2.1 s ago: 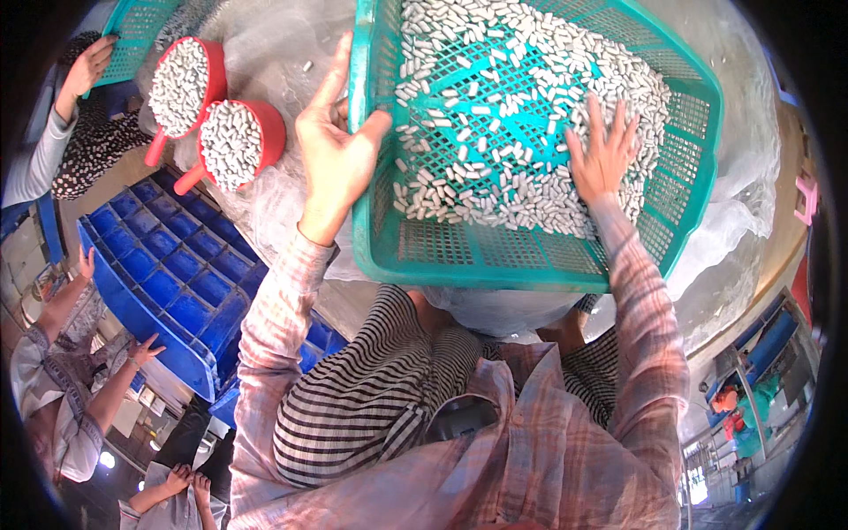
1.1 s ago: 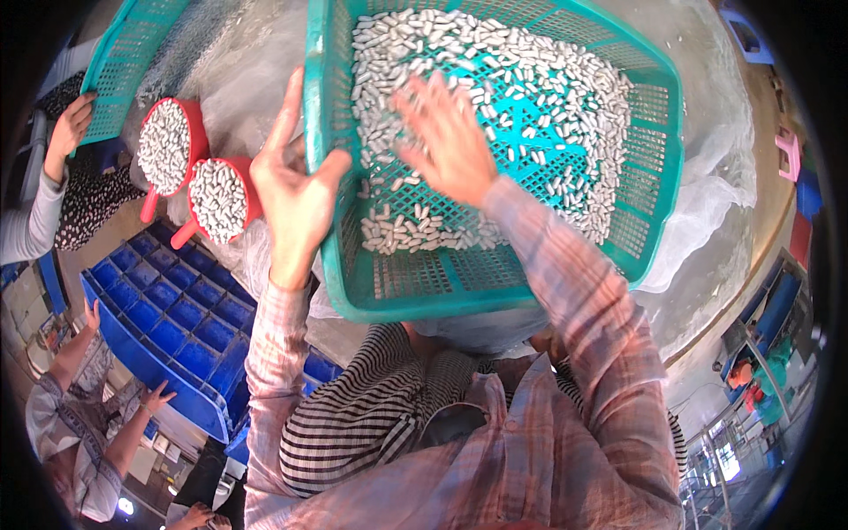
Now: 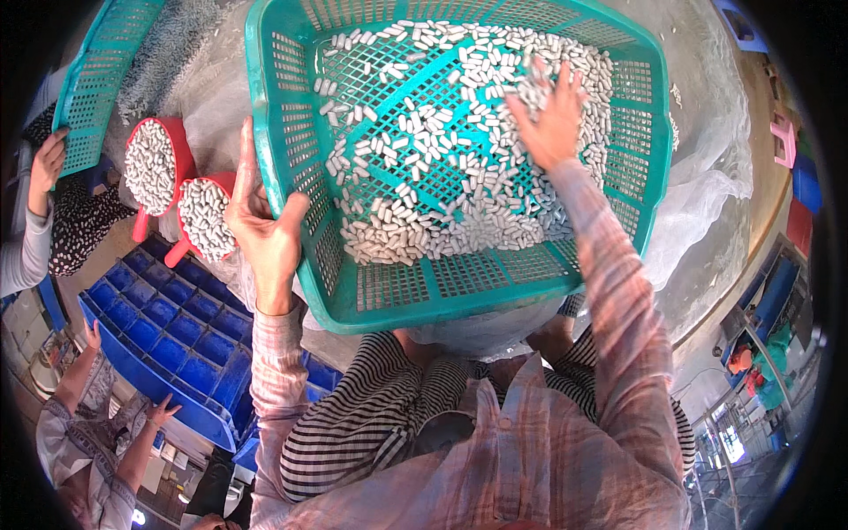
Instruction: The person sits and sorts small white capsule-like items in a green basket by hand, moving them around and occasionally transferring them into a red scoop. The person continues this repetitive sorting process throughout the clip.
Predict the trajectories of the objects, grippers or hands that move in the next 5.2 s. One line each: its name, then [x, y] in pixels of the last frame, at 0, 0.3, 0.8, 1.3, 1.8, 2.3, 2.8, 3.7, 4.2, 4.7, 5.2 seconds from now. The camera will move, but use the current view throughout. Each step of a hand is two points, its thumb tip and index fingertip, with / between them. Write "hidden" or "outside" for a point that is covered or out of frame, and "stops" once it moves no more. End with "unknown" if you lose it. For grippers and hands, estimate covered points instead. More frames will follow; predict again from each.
green plastic basket: [461, 148] [460, 146] [462, 148] [458, 151] [453, 145] [445, 158] [454, 143] [463, 145] [475, 148] [496, 143] [503, 146]
batch of white capsules: [470, 146] [462, 142] [459, 140] [461, 140] [450, 146] [464, 157] [458, 149] [463, 152] [487, 154] [496, 144] [506, 154]
left hand: [300, 198]/[253, 123] [295, 186]/[246, 117] [293, 188]/[243, 113] [298, 189]/[252, 120] [298, 190]/[253, 120] [281, 222]/[233, 158] [292, 192]/[245, 127] [297, 185]/[257, 121] [306, 166]/[274, 116] [583, 187]/[596, 133] [477, 105]/[488, 88]
right hand: [506, 99]/[535, 61] [392, 228]/[368, 183] [442, 83]/[447, 52] [428, 116]/[423, 111] [698, 119]/[705, 122] [568, 102]/[574, 86] [427, 217]/[399, 194] [526, 126]/[518, 92] [643, 173]/[657, 145] [650, 192]/[670, 137] [652, 193]/[664, 139]

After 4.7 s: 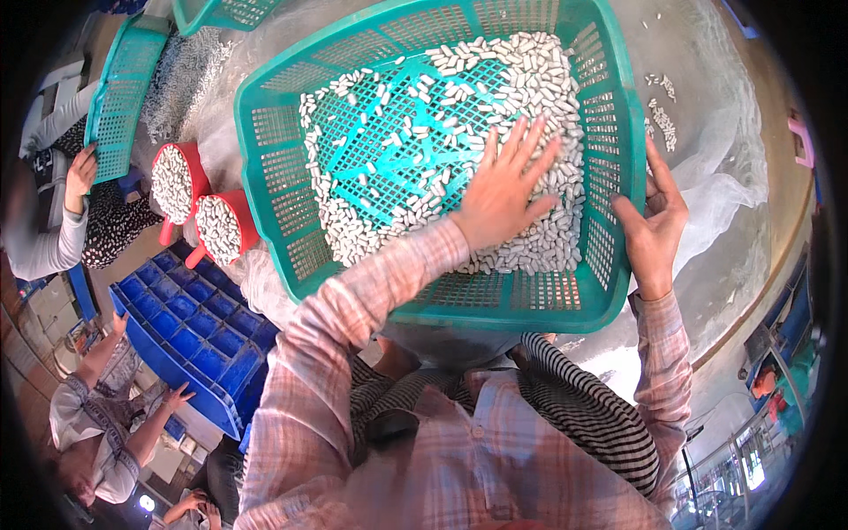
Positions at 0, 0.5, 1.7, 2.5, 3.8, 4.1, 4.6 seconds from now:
green plastic basket: [444, 159] [456, 161] [483, 155] [485, 153] [508, 173] [504, 172] [476, 157]
batch of white capsules: [457, 159] [470, 171] [468, 171] [458, 160] [460, 172] [468, 174] [462, 155]
left hand: [554, 198]/[560, 139] [440, 123]/[451, 106] [511, 269]/[543, 241] [448, 195]/[457, 155] [399, 119]/[375, 83] [495, 116]/[463, 67] [429, 205]/[442, 162]
right hand: [617, 197]/[640, 132] [624, 199]/[639, 137] [641, 197]/[658, 116] [640, 200]/[660, 118] [656, 151]/[663, 97] [676, 142]/[677, 97] [660, 132]/[663, 96]

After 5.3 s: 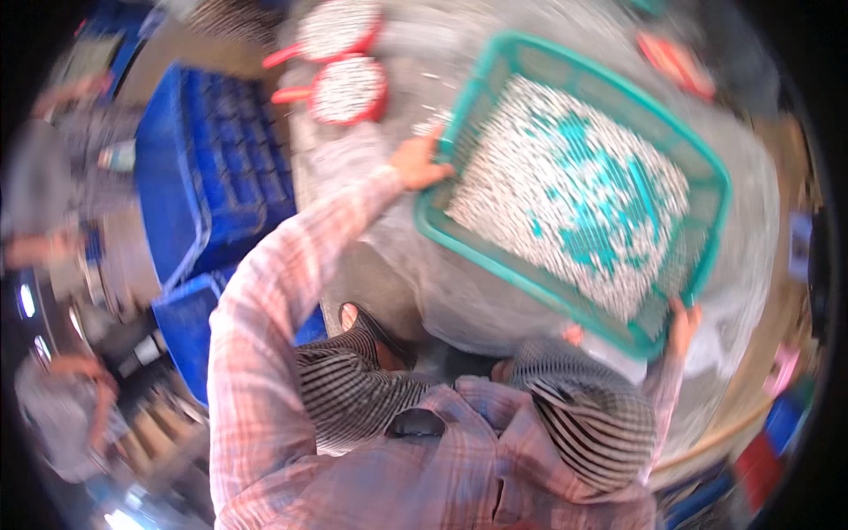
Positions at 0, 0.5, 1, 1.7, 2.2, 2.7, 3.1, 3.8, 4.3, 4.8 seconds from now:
green plastic basket: [572, 196] [505, 140] [211, 182] [316, 351] [237, 359] [177, 225] [580, 133] [587, 205] [613, 210] [609, 216]
red plastic scoop: [348, 90] [348, 90] [348, 90] [348, 90] [348, 90] [348, 90] [348, 90] [348, 90] [376, 98] [368, 100]
batch of white capsules: [563, 196] [503, 139] [170, 303] [253, 356] [321, 388] [321, 388] hidden hidden hidden hidden
batch of white capsules: [347, 89] [347, 89] [347, 89] [347, 89] [347, 89] [347, 89] [347, 89] [347, 89] [373, 96] [366, 99]
left hand: [446, 172]/[438, 132] [340, 293]/[304, 260] [215, 363]/[209, 354] [341, 400]/[341, 393] [266, 375]/[264, 363] [198, 382]/[183, 382] [362, 135]/[346, 87] [422, 123]/[419, 113] [336, 87]/[325, 87] [368, 150]/[369, 151]
right hand: [673, 297]/[677, 290] [773, 175]/[768, 153] [162, 182]/[103, 180] [317, 418]/[299, 474] [267, 420]/[249, 476] [262, 181]/[118, 189] [738, 259]/[741, 257] [699, 269]/[702, 259] [720, 360]/[720, 349] [703, 326]/[702, 314]

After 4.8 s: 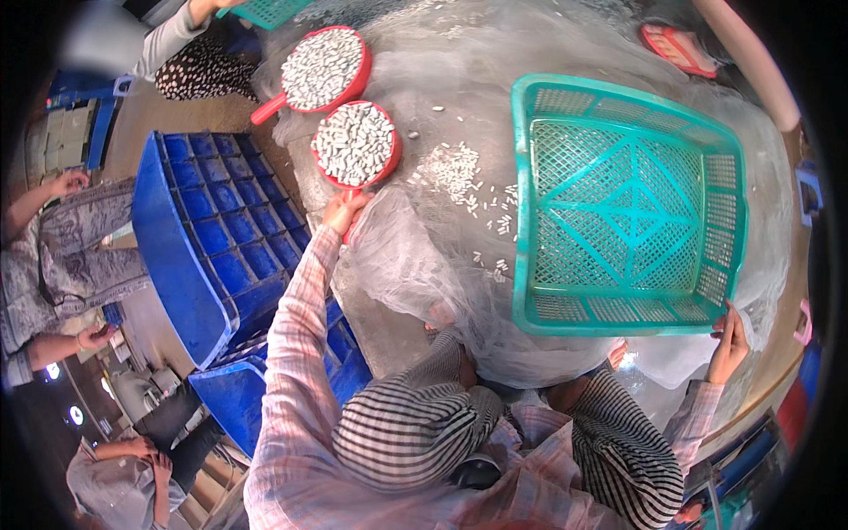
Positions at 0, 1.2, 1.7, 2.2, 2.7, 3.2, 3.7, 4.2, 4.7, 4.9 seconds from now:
green plastic basket: [625, 209] [616, 209] [624, 208] [625, 208] [627, 208] [625, 207] [608, 219] [608, 209] [612, 216] [610, 206]
red plastic scoop: [356, 144] [371, 188] [391, 152] stops
batch of white capsules: [354, 143] [621, 216] [622, 215] [623, 217] [627, 217] [625, 216] [612, 215] [631, 213] [644, 224] [633, 213]
left hand: [370, 198]/[371, 199] [375, 218]/[389, 226] [346, 160]/[341, 165] [364, 132]/[365, 119] [415, 151]/[414, 145] [416, 136]/[408, 130] [523, 117]/[529, 99] [662, 245]/[674, 209] [593, 228]/[618, 201] [673, 225]/[687, 201]
right hand: [731, 316]/[729, 301] [715, 290]/[713, 279] [707, 288]/[704, 278] [704, 299]/[702, 287] [690, 299]/[687, 289] [683, 297]/[681, 287] [732, 307]/[733, 298] [733, 252]/[723, 252] [725, 267]/[727, 247] [722, 264]/[725, 243]

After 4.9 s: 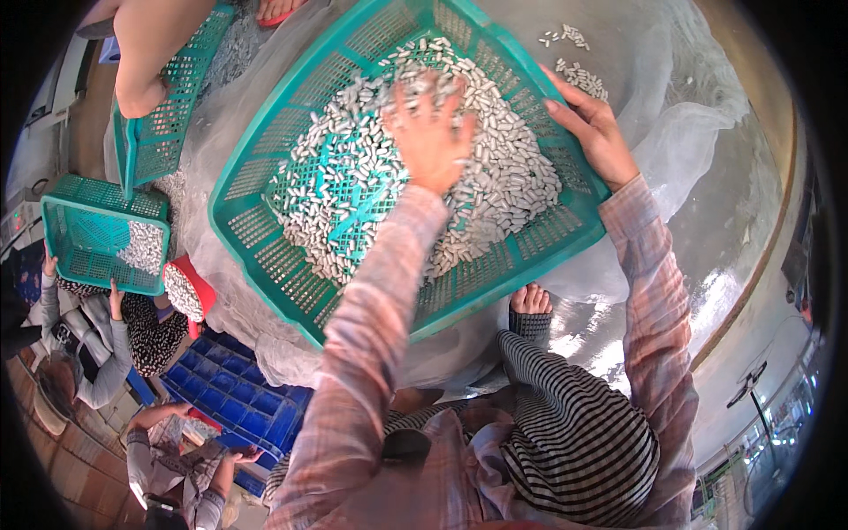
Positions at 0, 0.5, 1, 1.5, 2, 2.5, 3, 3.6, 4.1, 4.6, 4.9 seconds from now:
green plastic basket: [413, 170] [411, 191] [411, 189] [407, 193] [407, 193] [407, 193] [393, 195] [413, 201] [417, 226] [414, 210] [416, 218]
batch of white capsules: [417, 166] [418, 185] [417, 186] [417, 186] [418, 192] [412, 187] [400, 190] [425, 195] [429, 213] [414, 204] [413, 214]
left hand: [472, 123]/[457, 85] [372, 178]/[351, 148] [396, 240]/[403, 206] [363, 197]/[356, 162] [361, 199]/[355, 165] [365, 196]/[360, 159] [393, 149]/[356, 121] [422, 174]/[389, 131] [362, 227]/[337, 195] [504, 291]/[529, 250] [350, 190]/[324, 165]
right hand: [550, 106]/[536, 72] [545, 199]/[548, 157] [548, 195]/[548, 161] [694, 102]/[689, 92] [683, 83]/[689, 80] [721, 126]/[732, 110] [541, 207]/[542, 160] [571, 236]/[592, 178] [576, 233]/[596, 168] [586, 187]/[596, 131] [598, 188]/[601, 139]

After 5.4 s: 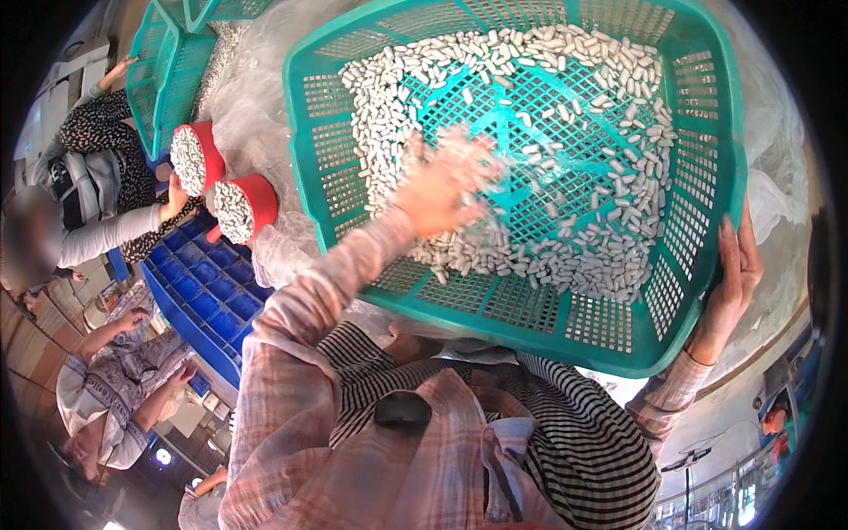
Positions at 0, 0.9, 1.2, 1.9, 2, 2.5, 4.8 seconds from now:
green plastic basket: [514, 166] [509, 159] [517, 135] [503, 146] [498, 149] [510, 148] [469, 170]
batch of white capsules: [506, 162] [503, 158] [513, 136] [489, 140] [485, 142] [483, 140] [458, 166]
left hand: [483, 207]/[503, 169] [489, 125]/[488, 81] [526, 221]/[546, 176] [537, 242]/[571, 215] [490, 192]/[513, 157] [572, 272]/[608, 238] [301, 291]/[258, 219]
right hand: [725, 221]/[732, 183] [718, 196]/[727, 152] [730, 156]/[734, 111] [701, 194]/[715, 155] [699, 194]/[712, 159] [712, 193]/[730, 156] [538, 145]/[567, 104]

